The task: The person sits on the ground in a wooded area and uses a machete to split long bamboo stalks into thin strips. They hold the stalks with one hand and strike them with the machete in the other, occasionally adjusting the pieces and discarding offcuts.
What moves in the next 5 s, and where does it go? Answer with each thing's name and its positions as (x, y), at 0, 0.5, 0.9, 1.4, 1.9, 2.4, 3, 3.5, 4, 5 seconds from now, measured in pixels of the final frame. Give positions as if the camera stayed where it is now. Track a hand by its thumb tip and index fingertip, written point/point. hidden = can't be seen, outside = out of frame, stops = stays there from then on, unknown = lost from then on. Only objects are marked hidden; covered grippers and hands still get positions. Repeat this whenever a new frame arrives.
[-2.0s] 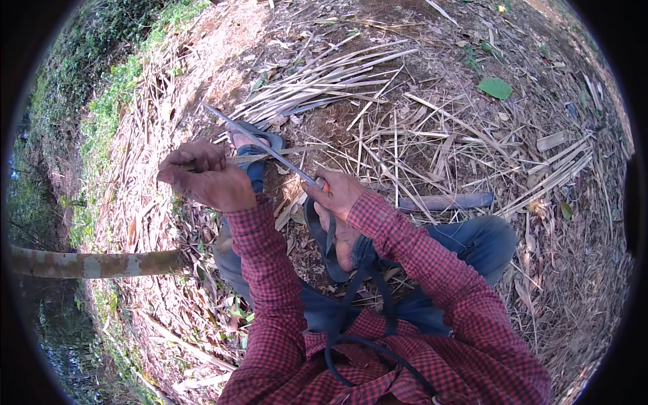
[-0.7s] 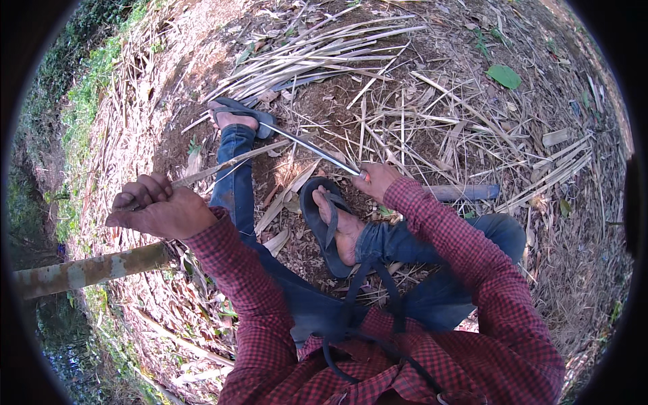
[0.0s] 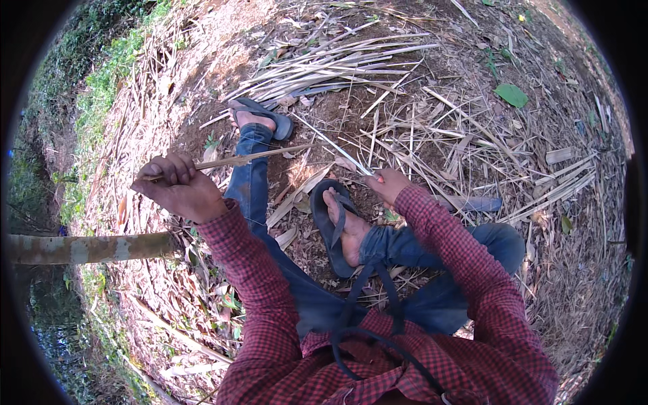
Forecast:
machete with orange handle: (346, 155) (282, 164) (325, 166) (377, 166) (359, 158) (330, 167) (362, 169) (368, 175) (392, 203) (372, 177)
thin bamboo strip: (235, 160) (242, 163) (241, 162) (240, 159) (239, 155) (250, 157) (243, 160) (226, 157) (415, 107) (258, 122)
left hand: (131, 189)/(157, 171) (135, 194)/(168, 182) (129, 189)/(158, 178) (126, 184)/(144, 173) (124, 191)/(152, 179) (131, 194)/(160, 181) (128, 199)/(155, 189) (92, 256)/(105, 249) (248, 150)/(251, 144) (190, 116)/(190, 115)
right hand: (364, 179)/(378, 189) (314, 191)/(327, 181) (352, 189)/(365, 181) (394, 183)/(405, 179) (379, 183)/(392, 185) (352, 190)/(365, 189) (381, 187)/(389, 181) (384, 196)/(399, 188) (437, 100)/(421, 99) (390, 198)/(397, 175)

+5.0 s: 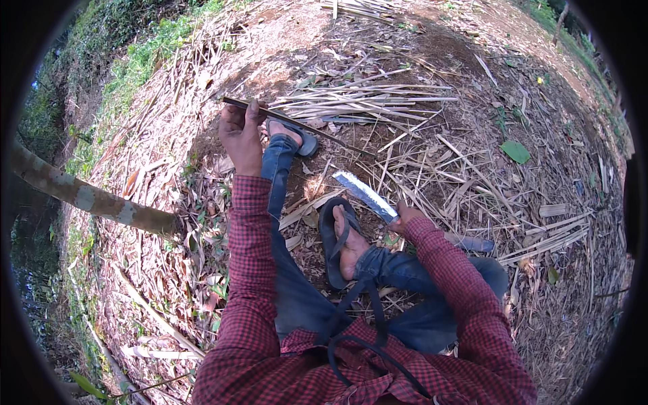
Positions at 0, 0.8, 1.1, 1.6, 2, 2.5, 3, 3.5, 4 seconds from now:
machete with orange handle: (379, 206) (361, 168) (346, 172) (370, 179) (388, 183) (366, 173) (373, 173) (358, 183) (365, 177)
thin bamboo strip: (304, 127) (296, 137) (299, 139) (300, 136) (298, 135) (290, 137) (287, 146) (283, 146) (309, 139)
left hand: (252, 103)/(250, 103) (230, 120)/(234, 116) (223, 127)/(247, 126) (230, 121)/(250, 120) (224, 124)/(244, 112) (221, 125)/(233, 106) (259, 135)/(270, 136) (273, 135)/(281, 139) (240, 128)/(268, 123)
right hand: (392, 226)/(402, 207) (375, 193)/(387, 198) (361, 195)/(372, 200) (381, 196)/(393, 200) (393, 198)/(404, 207) (376, 201)/(379, 212) (384, 198)/(395, 202) (374, 205)/(386, 208) (376, 200)/(387, 206)

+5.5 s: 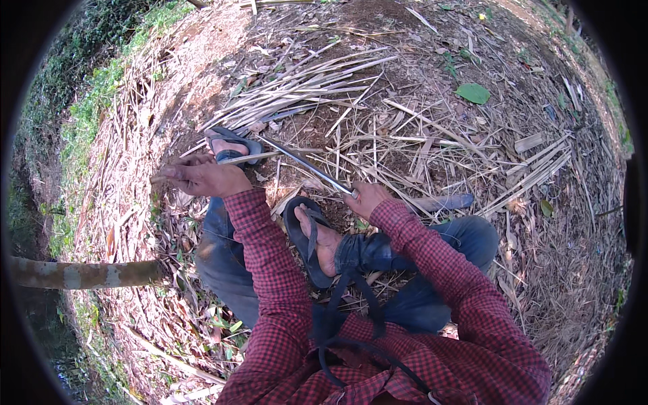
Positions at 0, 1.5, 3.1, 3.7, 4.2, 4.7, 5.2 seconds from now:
machete with orange handle: (322, 175) (336, 173) (362, 191) (369, 188) (369, 188) (369, 188) (361, 181)
thin bamboo strip: (233, 160) (237, 168) (253, 81) hidden hidden hidden hidden
wide bamboo slat: (440, 129) (440, 129) (440, 129) (436, 125) (453, 86) (309, 155) (245, 155)
left hand: (163, 173)/(185, 160) (163, 193)/(192, 180) (155, 119)/(160, 124) (269, 189)/(271, 183) (289, 185)/(290, 177) (233, 143)/(238, 131) (221, 146)/(222, 137)
right hand: (347, 198)/(358, 197) (350, 190)/(361, 188) (364, 207)/(372, 199) (473, 148)/(473, 141) (494, 135)/(497, 131) (392, 168)/(386, 152) (382, 201)/(387, 183)

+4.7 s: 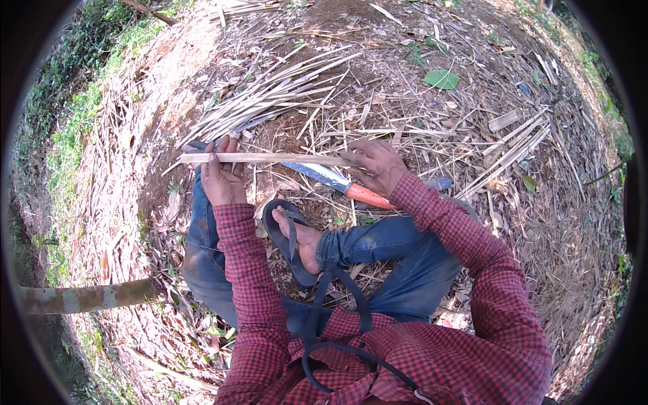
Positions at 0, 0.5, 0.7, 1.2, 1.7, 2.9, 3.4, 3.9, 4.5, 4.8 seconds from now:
machete with orange handle: (340, 183) (336, 179) (332, 174) (279, 108) (242, 119) (241, 120) (237, 129) (263, 158) (270, 152) (291, 169)
wide bamboo slat: (278, 158) (220, 164) (225, 156) (248, 141) (258, 138) (255, 147) (250, 151) (248, 144) (247, 136) (243, 155)
left hand: (206, 154)/(209, 142) (195, 159)/(196, 149) (207, 149)/(207, 140) (239, 140)/(239, 136) (252, 140)/(248, 136) (230, 132)/(226, 124) (205, 12)/outside (251, 88)/(251, 65) (245, 132)/(238, 124) (220, 137)/(222, 134)
right hand: (359, 160)/(352, 145) (358, 195)/(362, 177) (354, 190)/(361, 177) (308, 165)/(317, 143) (271, 167)/(288, 145) (273, 170)/(286, 144) (274, 173)/(286, 145) (288, 183)/(297, 159) (292, 185)/(302, 165) (302, 187)/(309, 184)

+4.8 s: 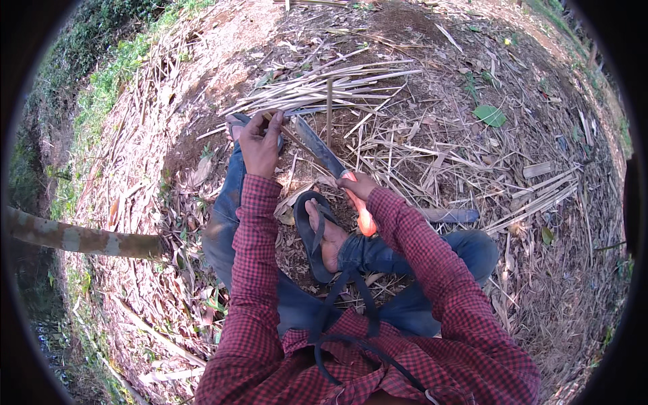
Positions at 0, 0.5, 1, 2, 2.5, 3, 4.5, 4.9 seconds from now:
machete with orange handle: (332, 164) (349, 177) (349, 166) (278, 197) (256, 170) (245, 219) (297, 172) (284, 174)
wide bamboo slat: (294, 139) (288, 151) (275, 152) (256, 160) (223, 211) (224, 205) (250, 225) (281, 246)
left hand: (279, 115)/(281, 112) (260, 136)/(263, 133) (287, 151)/(283, 144) (258, 205)/(266, 205) (238, 264)/(246, 248) (242, 259)/(252, 247) (279, 264)/(264, 244) (256, 281)/(253, 275)
right hand: (340, 184)/(347, 183) (354, 191)/(360, 196) (357, 194)/(364, 192) (326, 208)/(316, 188) (311, 182)/(300, 162) (305, 217)/(289, 202) (320, 220)/(323, 204) (331, 207)/(326, 186)

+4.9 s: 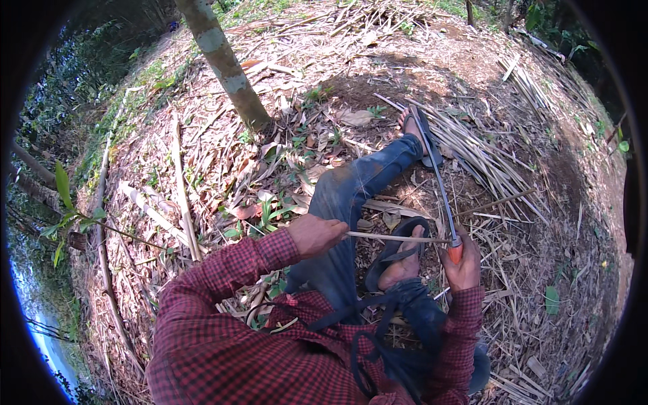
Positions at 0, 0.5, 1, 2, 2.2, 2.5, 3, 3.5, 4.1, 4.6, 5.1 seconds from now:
machete with orange handle: (443, 197) (396, 228) (444, 210) (522, 292) (504, 303) (490, 295) (462, 262) (440, 224) (446, 228) (455, 253) (453, 251)
wide bamboo slat: (390, 237) (407, 193) (388, 215) hidden hidden hidden hidden hidden hidden hidden hidden
narrow split bamboo strip: (491, 205) (491, 205) (491, 205) (491, 205) (492, 196) (437, 168) (441, 194) (427, 182) (422, 177) (426, 166) (417, 163)
left hand: (341, 238)/(341, 231) (358, 229)/(359, 241) (343, 245)/(343, 255) (519, 164)/(520, 150) (518, 193)/(519, 193) (445, 133)/(445, 137) (457, 192)/(459, 185) (429, 174)/(429, 169) (419, 163)/(417, 158) (429, 148)/(426, 144) (434, 160)/(429, 150)
right hand: (446, 251)/(458, 236) (428, 262)/(434, 239) (455, 251)/(465, 233) (478, 321)/(490, 316) (460, 332)/(470, 328) (447, 327)/(456, 324) (439, 300)/(452, 295) (434, 267)/(444, 259) (438, 269)/(447, 259) (449, 282)/(456, 275) (448, 281)/(454, 278)

